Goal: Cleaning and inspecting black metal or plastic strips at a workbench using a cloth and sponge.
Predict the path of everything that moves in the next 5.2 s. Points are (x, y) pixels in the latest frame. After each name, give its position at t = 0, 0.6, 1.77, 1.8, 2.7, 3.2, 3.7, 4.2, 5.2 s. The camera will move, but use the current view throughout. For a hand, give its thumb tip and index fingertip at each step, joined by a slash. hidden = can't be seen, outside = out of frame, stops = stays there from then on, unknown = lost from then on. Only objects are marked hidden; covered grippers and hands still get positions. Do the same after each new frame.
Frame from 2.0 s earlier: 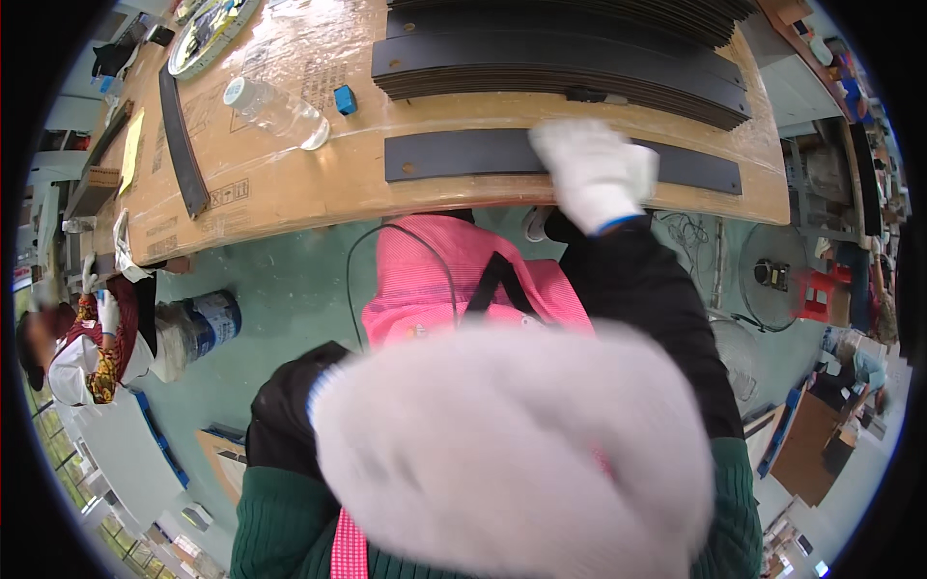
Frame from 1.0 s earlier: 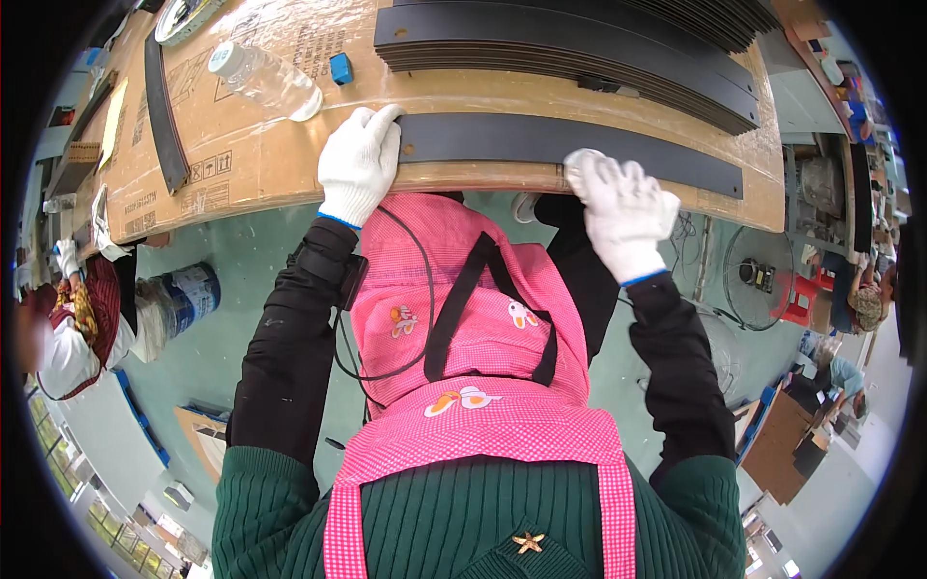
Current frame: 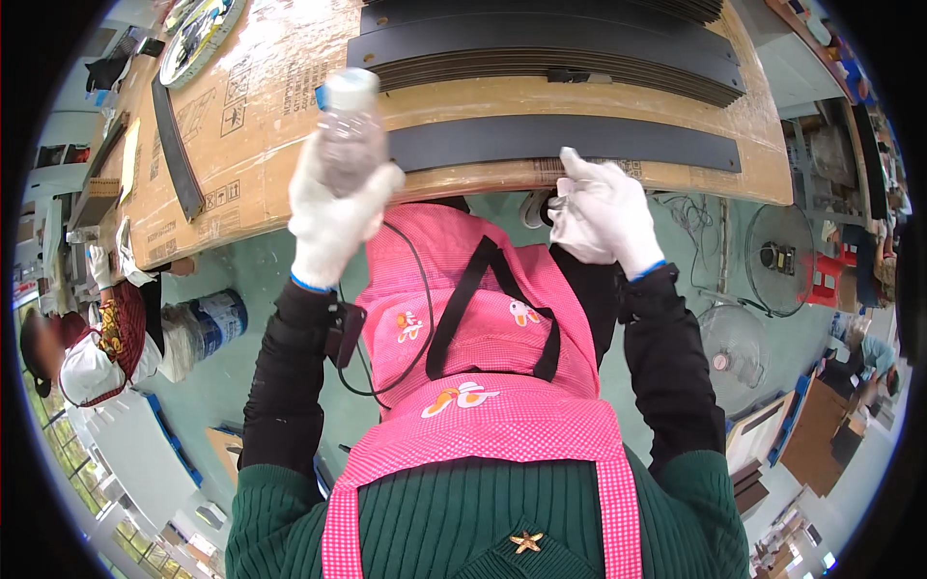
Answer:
long black strip: (550, 136) (550, 136) (550, 136) (550, 136) (550, 136) (550, 136) (566, 144) (559, 146) (578, 144)
white cloth: (577, 224) (569, 266) (602, 217) (602, 215) (694, 193) (738, 205) (741, 208) (741, 192) (510, 143)
clear plastic bottle: (349, 138) (533, 222) (442, 148) (416, 136) (236, 134) (248, 120) stops
left hand: (393, 172)/(356, 129) (488, 248)/(499, 189) (454, 191)/(425, 151) (440, 179)/(412, 145) (262, 136)/(243, 126) (381, 181)/(355, 122) (383, 187)/(369, 130) (384, 187)/(371, 131) (392, 183)/(374, 130)
right hand: (570, 197)/(561, 171) (582, 234)/(562, 221) (613, 176)/(606, 158) (608, 170)/(607, 151) (678, 182)/(685, 164) (721, 189)/(731, 174) (723, 192)/(731, 177) (725, 182)/(729, 166) (427, 156)/(422, 132)

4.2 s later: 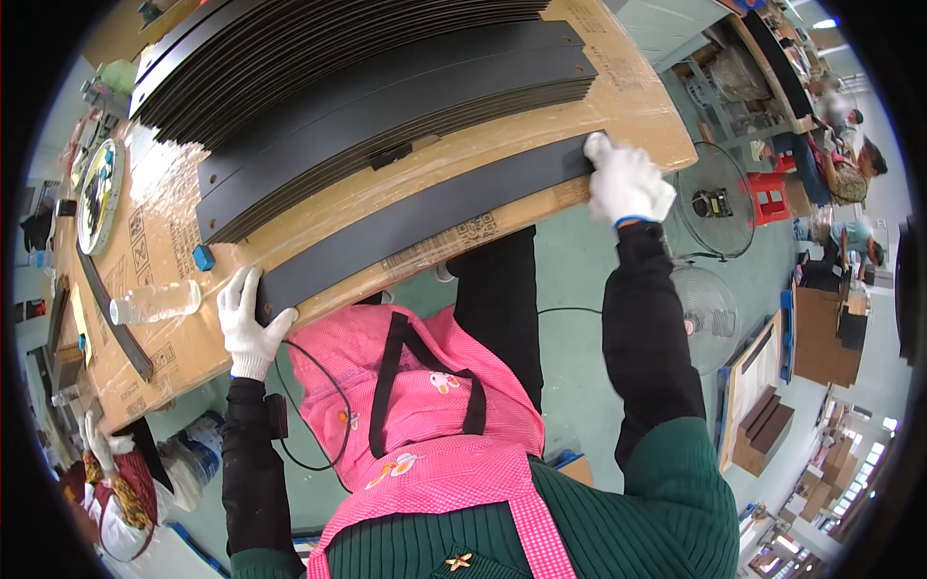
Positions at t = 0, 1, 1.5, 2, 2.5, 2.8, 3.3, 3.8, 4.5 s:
long black strip: (432, 208) (446, 202) (450, 197) (448, 197) (448, 197) (440, 203) (431, 209) stops
white cloth: (630, 179) (361, 250) (366, 277) (348, 302) (378, 287) (498, 232) (464, 241) (504, 244) (605, 175)
right hand: (609, 178)/(609, 158) (301, 284)/(290, 262) (307, 303)/(298, 280) (284, 321)/(284, 308) (311, 299)/(311, 287) (460, 229)/(453, 216) (455, 249)/(439, 215) (487, 238)/(481, 207) (557, 163)/(559, 160)

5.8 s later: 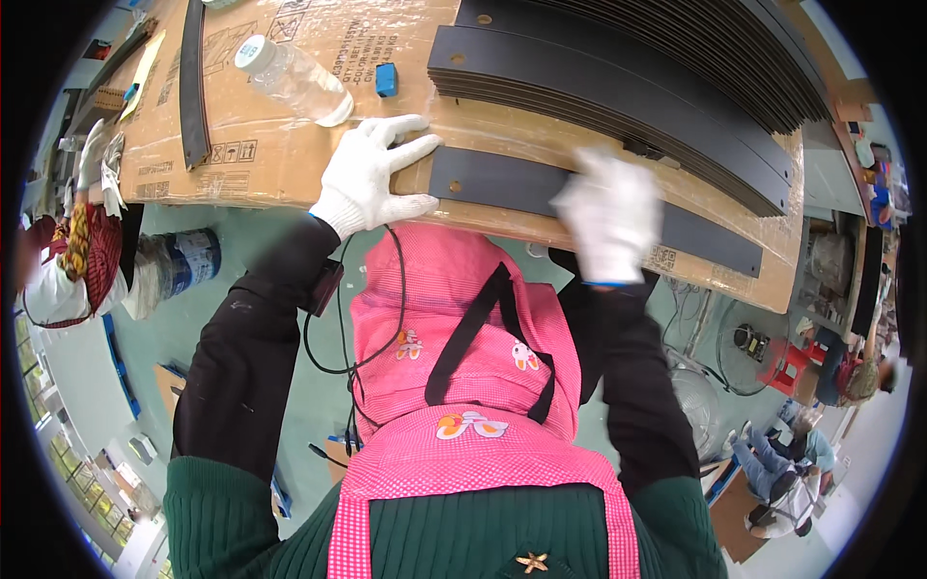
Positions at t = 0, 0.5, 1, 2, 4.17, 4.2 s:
long black strip: (558, 191) (594, 200) (596, 200) (598, 198) (669, 336) (673, 338)
white cloth: (594, 207) (636, 206) (636, 204) (632, 207) (769, 301) (767, 303)
left hand: (422, 202)/(433, 138) (426, 201)/(436, 137) (431, 198)/(439, 135) (414, 203)/(426, 134) (577, 315)/(570, 371) (581, 315)/(570, 371)
right hand: (586, 172)/(576, 161) (629, 173)/(630, 161) (635, 183)/(629, 159) (626, 197)/(623, 186) (761, 296)/(767, 281) (778, 302)/(784, 290)

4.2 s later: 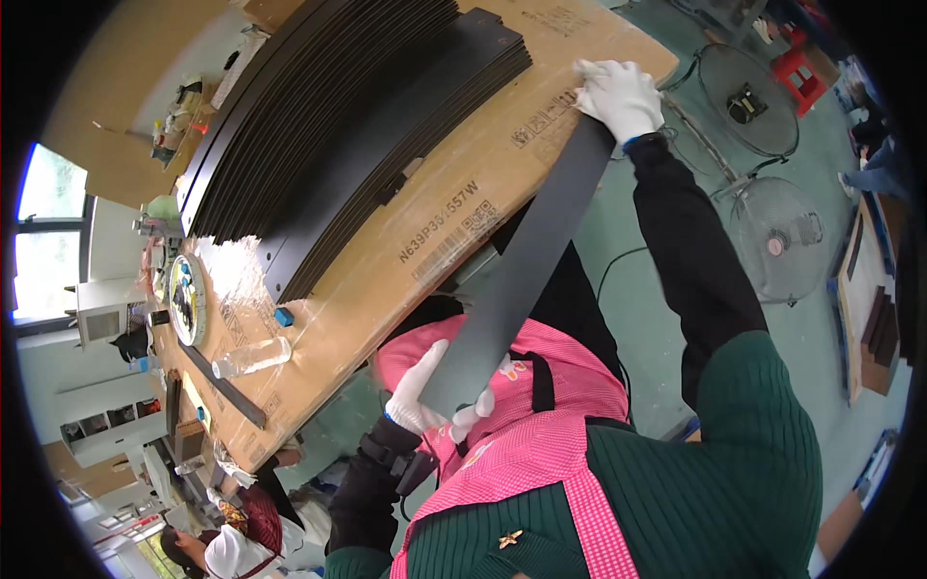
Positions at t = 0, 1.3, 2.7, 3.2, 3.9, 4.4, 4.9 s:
long black strip: (530, 256) (500, 256) (451, 218) (442, 228) (422, 248) (389, 276) (380, 293)
white cloth: (591, 98) (554, 73) (398, 279) (376, 328) (404, 278) (495, 194) (557, 164)
left hand: (435, 336)/(501, 362) (389, 367)/(440, 389) (334, 305)/(385, 304) (361, 309)/(377, 316) (324, 353)/(337, 359) (388, 324)/(352, 287) (373, 338)/(338, 314)
right hand: (594, 82)/(584, 69) (548, 75)/(533, 69) (391, 288)/(383, 279) (386, 344)/(386, 340) (399, 291)/(403, 292) (449, 224)/(445, 213) (521, 151)/(530, 133)

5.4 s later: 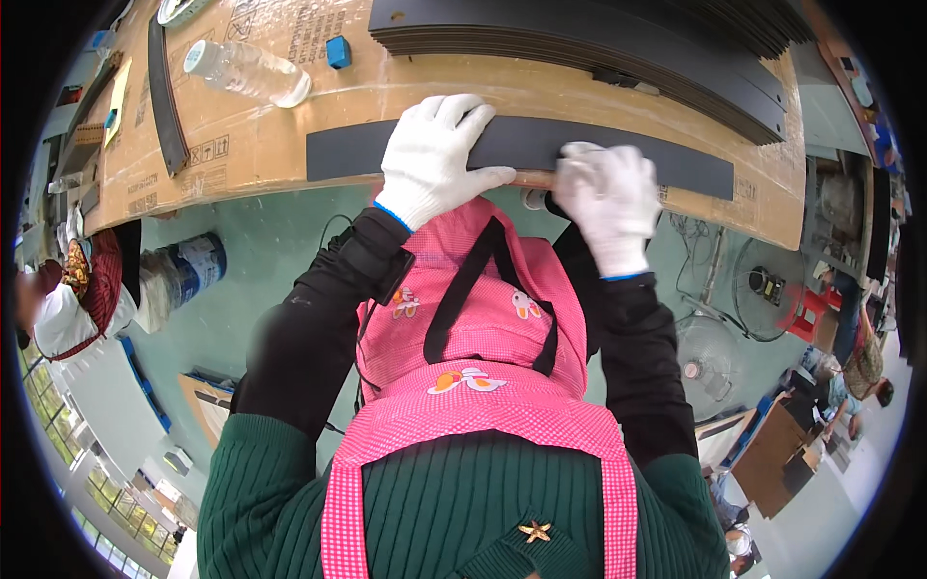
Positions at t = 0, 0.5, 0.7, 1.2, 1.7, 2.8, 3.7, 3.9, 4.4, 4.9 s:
white cloth: (579, 185) (562, 198) (554, 197) (581, 208) (573, 203) (596, 196) (574, 194) (592, 196) (584, 199) (544, 188)
left hand: (501, 172)/(491, 112) (504, 171)/(494, 110) (506, 171)/(496, 111) (507, 170)/(494, 110) (509, 168)/(495, 110) (510, 170)/(496, 110) (510, 172)/(496, 112) (513, 171)/(498, 111) (513, 171)/(499, 112) (492, 175)/(472, 80)
right hand: (579, 170)/(586, 163) (571, 181)/(575, 163) (560, 170)/(563, 160) (576, 169)/(580, 166) (569, 168)/(580, 159) (583, 161)/(594, 153) (567, 165)/(575, 152) (586, 169)/(585, 155) (574, 168)/(580, 160) (534, 141)/(547, 136)

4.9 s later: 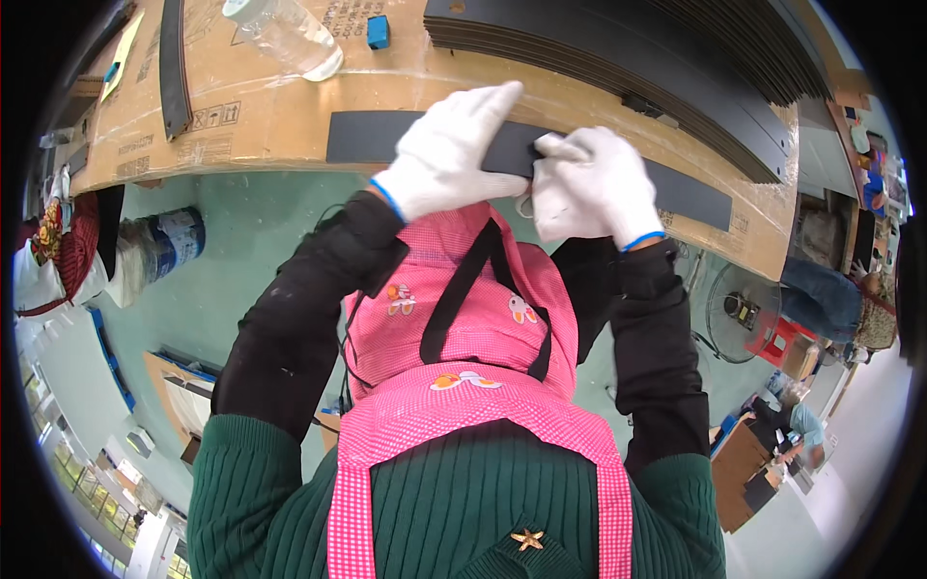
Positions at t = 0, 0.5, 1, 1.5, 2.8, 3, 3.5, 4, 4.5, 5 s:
long black strip: (526, 149) (602, 169) (573, 158) (568, 160) (580, 171) (574, 186) (571, 185) (572, 184) (572, 184) (580, 166)
white cloth: (559, 200) (546, 165) (726, 222) (758, 226) stops
small blue sponge: (378, 32) (378, 32) (378, 32) (379, 32) (718, 287) (712, 282) (702, 277) (706, 279) (706, 278) (726, 306)
left hand: (516, 181)/(513, 85) (421, 176)/(437, 97) (404, 167)/(421, 100) (387, 50)/(355, 22) (586, 209)/(608, 153) (573, 219)/(608, 169) (563, 212)/(600, 164) unknown
right hand: (558, 154)/(569, 150) (533, 152)/(545, 144) (755, 189)/(755, 201) (732, 249)/(729, 236) (717, 293)/(722, 282) (707, 286)/(717, 278) (697, 278)/(708, 267) (698, 281)/(711, 271) (698, 277)/(709, 269) (726, 311)/(728, 300)

